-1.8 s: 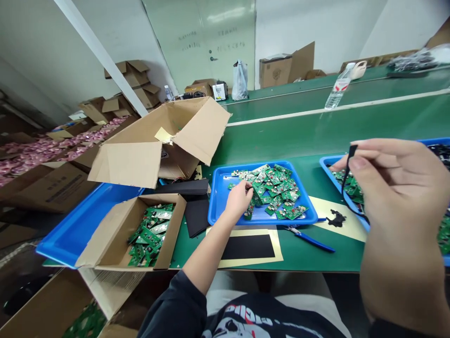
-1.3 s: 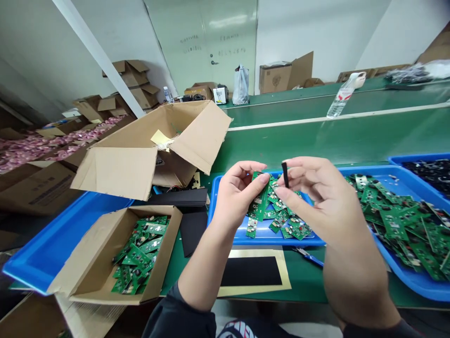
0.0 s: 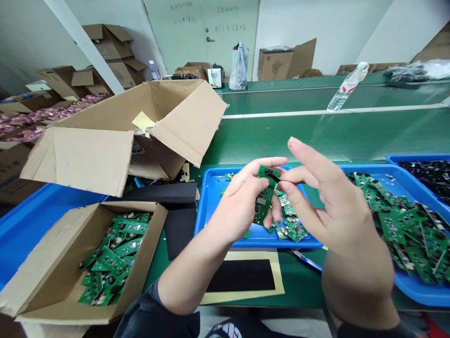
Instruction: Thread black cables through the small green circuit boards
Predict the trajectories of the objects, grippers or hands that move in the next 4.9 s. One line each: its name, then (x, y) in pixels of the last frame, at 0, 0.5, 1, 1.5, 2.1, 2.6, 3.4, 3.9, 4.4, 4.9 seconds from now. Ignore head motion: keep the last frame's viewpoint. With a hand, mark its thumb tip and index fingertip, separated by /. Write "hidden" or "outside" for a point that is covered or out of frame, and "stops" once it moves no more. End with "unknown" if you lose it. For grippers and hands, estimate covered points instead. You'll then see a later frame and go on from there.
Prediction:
black cable strip: (276, 178) (276, 178) (280, 176) (308, 169) (302, 161) (311, 160) (314, 138) (355, 226) (343, 257) (314, 231)
small green circuit board: (265, 195) (267, 197) (270, 196) (272, 188) (292, 179) (289, 181) (288, 174) (254, 155) (272, 171) (272, 174)
left hand: (271, 182)/(289, 164) (276, 182)/(297, 168) (279, 175)/(300, 169) (278, 175)/(292, 156) (289, 196)/(324, 156) (290, 189)/(291, 198) (288, 190)/(297, 167) (259, 170)/(261, 143) (269, 181)/(281, 159) (270, 181)/(280, 166)
right hand: (285, 189)/(288, 142) (284, 189)/(274, 146) (287, 184)/(280, 139) (305, 175)/(326, 115) (298, 172)/(297, 178) (303, 175)/(305, 189) (298, 182)/(291, 167) (389, 287)/(356, 255) (374, 169)/(347, 172) (300, 204)/(298, 234)

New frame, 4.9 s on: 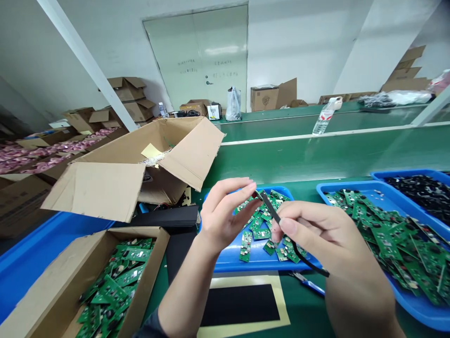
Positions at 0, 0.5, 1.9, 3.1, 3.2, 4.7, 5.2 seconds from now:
black cable strip: (290, 240) (299, 239) (281, 200) (347, 256) (350, 258) (306, 248) (282, 197)
small green circuit board: (257, 196) (269, 205) (274, 202) (262, 196) (260, 198) (273, 204) (277, 201)
left hand: (258, 202)/(261, 190) (269, 219)/(274, 196) (276, 219)/(283, 196) (251, 206)/(266, 201) (252, 207)/(268, 204) (272, 221)/(283, 191) (280, 212)/(285, 186)
right hand: (278, 219)/(279, 244) (269, 209)/(281, 225) (282, 196)/(279, 207) unknown

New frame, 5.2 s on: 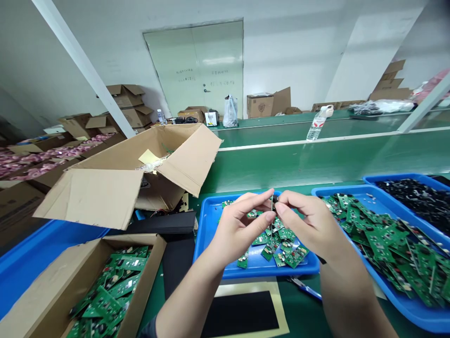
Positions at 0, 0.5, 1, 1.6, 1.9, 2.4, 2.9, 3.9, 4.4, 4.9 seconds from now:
black cable strip: (277, 202) (275, 202) (272, 199) (278, 203) (276, 214) (280, 212) (390, 217) (265, 189) (266, 193) (249, 222)
small green circuit board: (272, 206) (272, 206) (267, 201) (250, 199) (252, 203) (258, 213) (379, 228) hidden hidden hidden
small green circuit board: hidden hidden hidden hidden hidden hidden hidden (262, 198) (247, 206) (240, 199)
left hand: (275, 217)/(280, 191) (278, 214)/(284, 195) (268, 205)/(278, 197) (247, 191)/(250, 183) (248, 195)/(246, 179) (248, 194)/(250, 194) (250, 199)/(248, 186) (246, 202)/(246, 191) (254, 213)/(251, 220) (258, 204)/(252, 206)
right hand: (276, 205)/(286, 224) (279, 207)/(289, 223) (272, 202)/(274, 218) (262, 208)/(269, 207) (260, 216)/(267, 210) (268, 221)/(273, 214) (363, 217)/(377, 223) (258, 192)/(262, 188) (254, 202)/(258, 193) (260, 208)/(249, 201)

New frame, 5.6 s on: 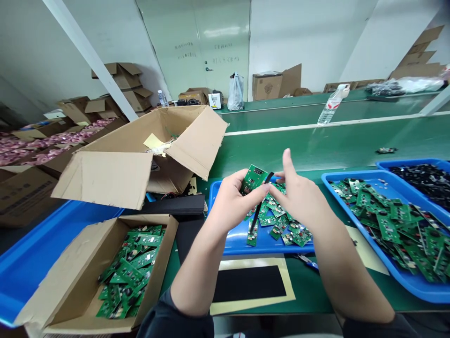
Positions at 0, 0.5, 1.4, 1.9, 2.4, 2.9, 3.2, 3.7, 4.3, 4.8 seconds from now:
black cable strip: (259, 207) (279, 201) (277, 192) (284, 196) (284, 194) (302, 198) (277, 178) (282, 169) (290, 167) (278, 168)
small green circuit board: (253, 181) (251, 181) (261, 195) (261, 197) (262, 196) (267, 197) (268, 189) (264, 186) (275, 186) (274, 189)
left hand: (272, 185)/(259, 193) (272, 183)/(263, 193) (263, 189)/(279, 190) (265, 190)/(282, 192) (266, 184)/(280, 194) (272, 189)/(269, 211) (268, 185)/(267, 205) (264, 183)/(266, 202) (275, 190)/(269, 204) (278, 203)/(291, 187)
right hand: (266, 184)/(272, 156) (272, 186)/(276, 199) (281, 195)/(284, 211) (279, 192)/(285, 209) (279, 192)/(283, 207) (287, 186)/(288, 196) (281, 186)/(270, 172) (287, 189)/(279, 193) (285, 183)/(286, 191) (282, 185)/(277, 191)

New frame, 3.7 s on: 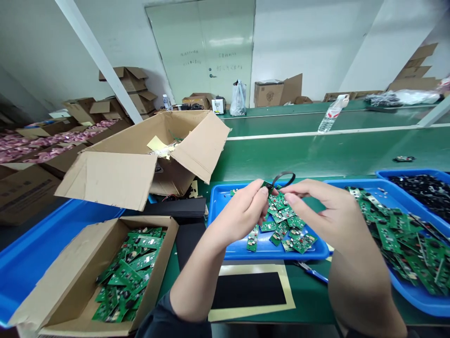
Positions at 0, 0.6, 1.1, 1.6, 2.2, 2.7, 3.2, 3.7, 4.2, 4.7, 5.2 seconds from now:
black cable strip: (285, 175) (292, 173) (280, 173) (284, 211) (311, 241) (302, 227) (293, 221) (312, 228) (308, 217) (305, 182) (319, 213)
small green circuit board: (267, 191) (278, 191) (276, 194) (272, 185) (278, 189) (281, 192) (274, 187) (287, 195) (292, 201) (296, 207) (294, 205)
left hand: (267, 188)/(269, 206) (277, 195)/(272, 209) (280, 207)/(293, 193) (271, 193)/(285, 176) (270, 189)/(284, 177) (285, 203)/(290, 183) (282, 198)/(278, 176) (294, 213)/(293, 186) (303, 220)/(303, 181) (301, 221)/(301, 181) (297, 212)/(300, 181)
right hand: (289, 194)/(282, 198) (288, 189)/(288, 196) (284, 190)/(279, 196) (307, 196)/(294, 185) (287, 197)/(292, 218) (277, 198)/(292, 209) (282, 198)/(279, 199) (286, 196)/(298, 205) (296, 189)/(299, 193) (299, 187)/(311, 161) (303, 184)/(304, 187)

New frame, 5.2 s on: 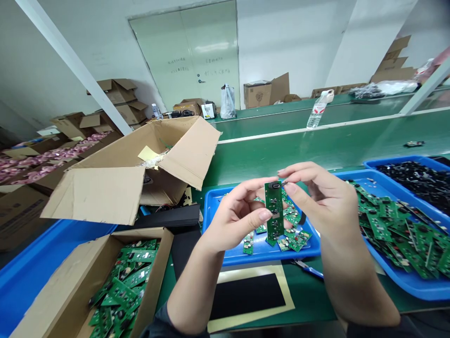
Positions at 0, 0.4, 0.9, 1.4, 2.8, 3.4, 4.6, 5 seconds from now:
black cable strip: (301, 214) (305, 215) (283, 184) (299, 207) (311, 230) (284, 204) (276, 193) (295, 188)
small green circuit board: (274, 209) (278, 209) (274, 198) (245, 182) (268, 194) (271, 199) (272, 195) (268, 199)
left hand: (276, 216)/(280, 184) (280, 221)/(288, 189) (274, 212)/(280, 190) (248, 193)/(261, 185) (265, 201)/(266, 188) (279, 216)/(278, 195) (274, 209)/(285, 194) (268, 202)/(278, 213)
right hand: (285, 186)/(285, 189) (294, 183)/(293, 187) (287, 183)/(276, 181) (300, 157)/(291, 162) (279, 206)/(288, 222) (274, 196)/(277, 209) (278, 199)/(287, 207) (286, 192)/(291, 199)

